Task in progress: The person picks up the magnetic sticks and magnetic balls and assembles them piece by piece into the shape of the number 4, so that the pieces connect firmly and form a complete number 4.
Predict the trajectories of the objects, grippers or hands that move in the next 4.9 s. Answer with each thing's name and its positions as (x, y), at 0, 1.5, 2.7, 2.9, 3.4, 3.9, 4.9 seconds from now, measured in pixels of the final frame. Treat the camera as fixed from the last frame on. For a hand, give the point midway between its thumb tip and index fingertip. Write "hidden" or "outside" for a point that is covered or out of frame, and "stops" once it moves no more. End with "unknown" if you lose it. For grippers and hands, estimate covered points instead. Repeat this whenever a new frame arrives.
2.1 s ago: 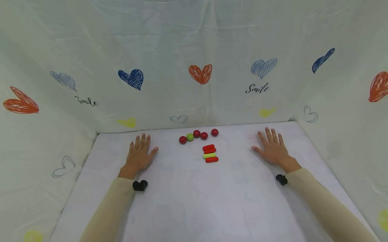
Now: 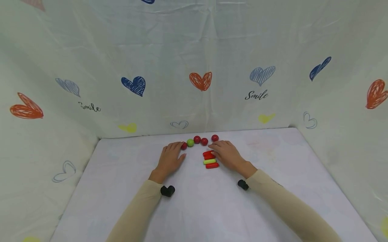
red magnetic ball: (184, 146) (185, 151) (189, 158) (188, 159) (187, 160) (185, 160) (183, 161)
red magnetic stick: (208, 153) (207, 153) (197, 157) (197, 157) (197, 159) (195, 159) (194, 159)
left hand: (182, 149) (184, 153) (188, 160) (188, 160) (187, 162) (184, 162) (183, 162)
right hand: (209, 152) (206, 154) (197, 159) (196, 160) (199, 154) (211, 142) (214, 146)

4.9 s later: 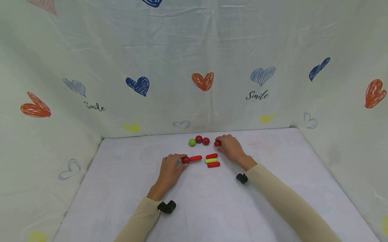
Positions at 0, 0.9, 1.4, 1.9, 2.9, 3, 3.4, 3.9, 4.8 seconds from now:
red magnetic ball: (218, 143) (204, 155) (202, 159) (199, 165) (185, 176) (183, 177) stops
red magnetic stick: (196, 158) (193, 159) (192, 161) (189, 163) (182, 166) stops
left hand: (185, 161) (182, 163) (181, 164) (177, 163) (176, 159) (177, 159) (178, 159) (177, 165) (180, 179)
right hand: (215, 145) (201, 157) (199, 161) (195, 168) (185, 179) (184, 180) (180, 181) (189, 172) (212, 156)

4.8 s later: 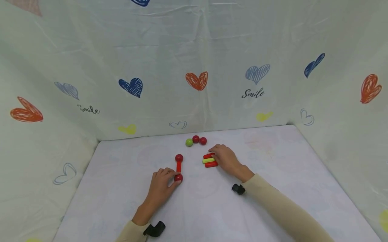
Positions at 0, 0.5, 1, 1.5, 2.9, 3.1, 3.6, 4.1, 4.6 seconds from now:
red magnetic stick: (209, 156) (209, 155) (205, 155) (193, 170) (189, 176) stops
right hand: (209, 156) (208, 157) (205, 158) (192, 173) (193, 174) (196, 169) (204, 152) (201, 145) (201, 142)

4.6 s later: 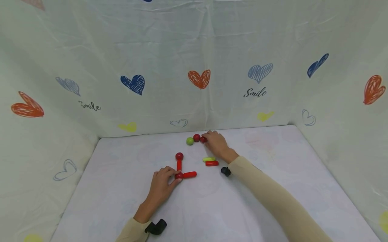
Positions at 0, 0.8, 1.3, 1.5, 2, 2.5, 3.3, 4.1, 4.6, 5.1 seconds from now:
red magnetic ball: (204, 139) (204, 142) (202, 151) (201, 157) (202, 169) (202, 173) (199, 175) stops
yellow-green magnetic stick: (209, 159) (209, 159) (209, 159) (209, 159) (209, 159) (209, 159) (211, 159) (207, 158) (205, 158) (205, 151)
right hand: (202, 141) (202, 143) (199, 153) (198, 158) (199, 171) (198, 175) (207, 162) (204, 158) (202, 160) (202, 153)

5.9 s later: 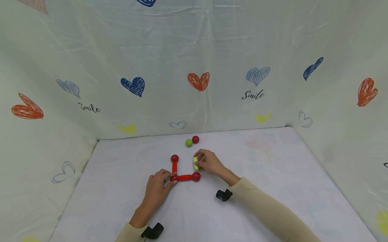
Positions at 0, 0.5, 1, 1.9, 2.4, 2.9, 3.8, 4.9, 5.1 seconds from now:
red magnetic ball: (196, 140) (196, 140) (196, 140) (196, 140) (196, 140) (196, 139) (198, 152) (194, 156) (194, 156)
left hand: (173, 180) (174, 180) (179, 178) (197, 177) stops
right hand: (193, 162) (192, 163) (194, 164) (198, 144) (195, 139) (193, 140) (194, 152) (196, 158) (199, 160)

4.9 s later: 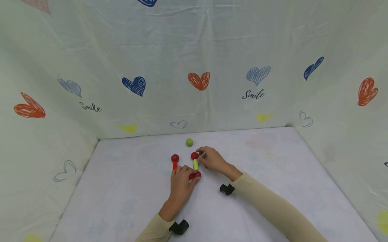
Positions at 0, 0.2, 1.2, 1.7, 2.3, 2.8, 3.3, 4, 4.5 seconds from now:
red magnetic stick: (210, 165) (210, 165) (211, 165) (208, 169) (207, 181) (204, 186) (200, 188) stops
right hand: (196, 157) (200, 160) (206, 167) (205, 171) (204, 180) (201, 185) (198, 188) stops

